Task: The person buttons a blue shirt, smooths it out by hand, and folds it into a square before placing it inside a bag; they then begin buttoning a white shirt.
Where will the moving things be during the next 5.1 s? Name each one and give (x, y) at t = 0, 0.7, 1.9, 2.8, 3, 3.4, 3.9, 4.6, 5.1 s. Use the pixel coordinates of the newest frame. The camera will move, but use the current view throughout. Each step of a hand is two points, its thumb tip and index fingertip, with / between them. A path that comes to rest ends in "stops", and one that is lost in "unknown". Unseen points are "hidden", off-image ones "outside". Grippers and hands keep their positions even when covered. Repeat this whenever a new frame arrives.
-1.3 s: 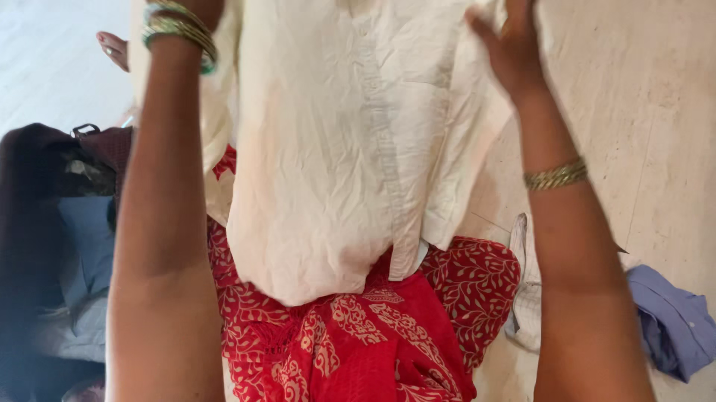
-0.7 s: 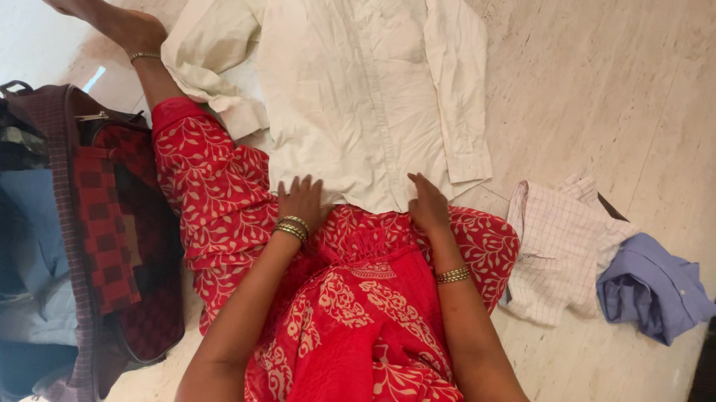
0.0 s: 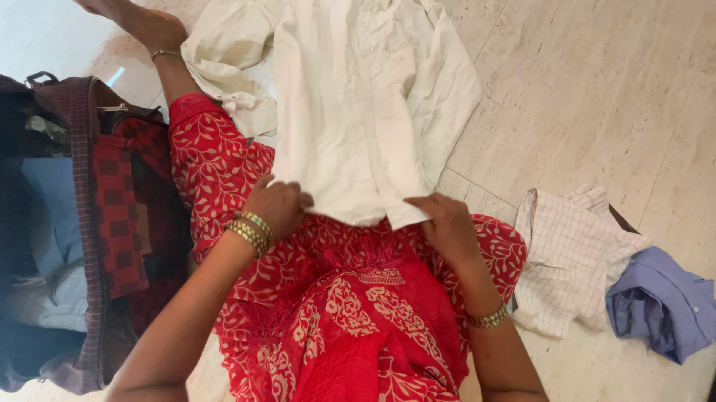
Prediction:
cream white long-sleeved shirt: (347, 100) (324, 111) (342, 110) (335, 108) (336, 109) (336, 110) (334, 113) (335, 114) (339, 118)
left hand: (306, 210)/(308, 210) (331, 203)/(326, 198) (346, 206)/(345, 205) (354, 215)/(349, 212) (358, 226)/(356, 219) (344, 191)/(348, 197) (344, 192)/(350, 196) (349, 204)/(349, 204) (351, 206)/(343, 205)
right hand: (423, 215)/(408, 200) (337, 205)/(339, 196) (351, 208)/(352, 206) (351, 194)/(356, 191) (347, 199)/(358, 177) (351, 199)/(354, 190) (348, 201)/(352, 191) (356, 199)/(353, 198) (355, 205)/(355, 203)

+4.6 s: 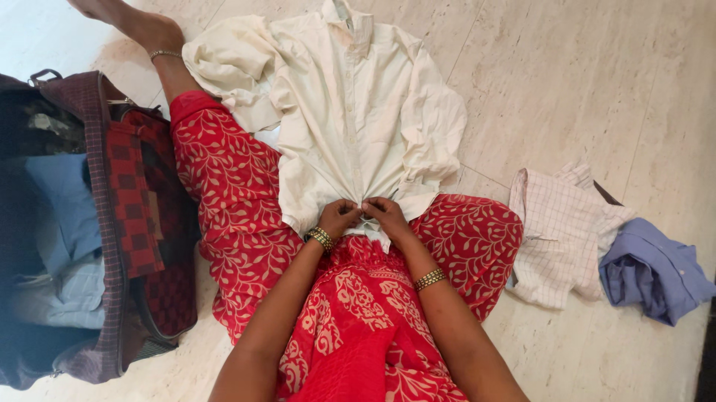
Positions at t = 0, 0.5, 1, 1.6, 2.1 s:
cream white long-sleeved shirt: (347, 121) (351, 124) (358, 124) (357, 127) (350, 140)
right hand: (367, 205)/(364, 204) (366, 211)/(366, 209) (371, 216)/(369, 209) (371, 225)/(376, 218) (364, 201)/(367, 200)

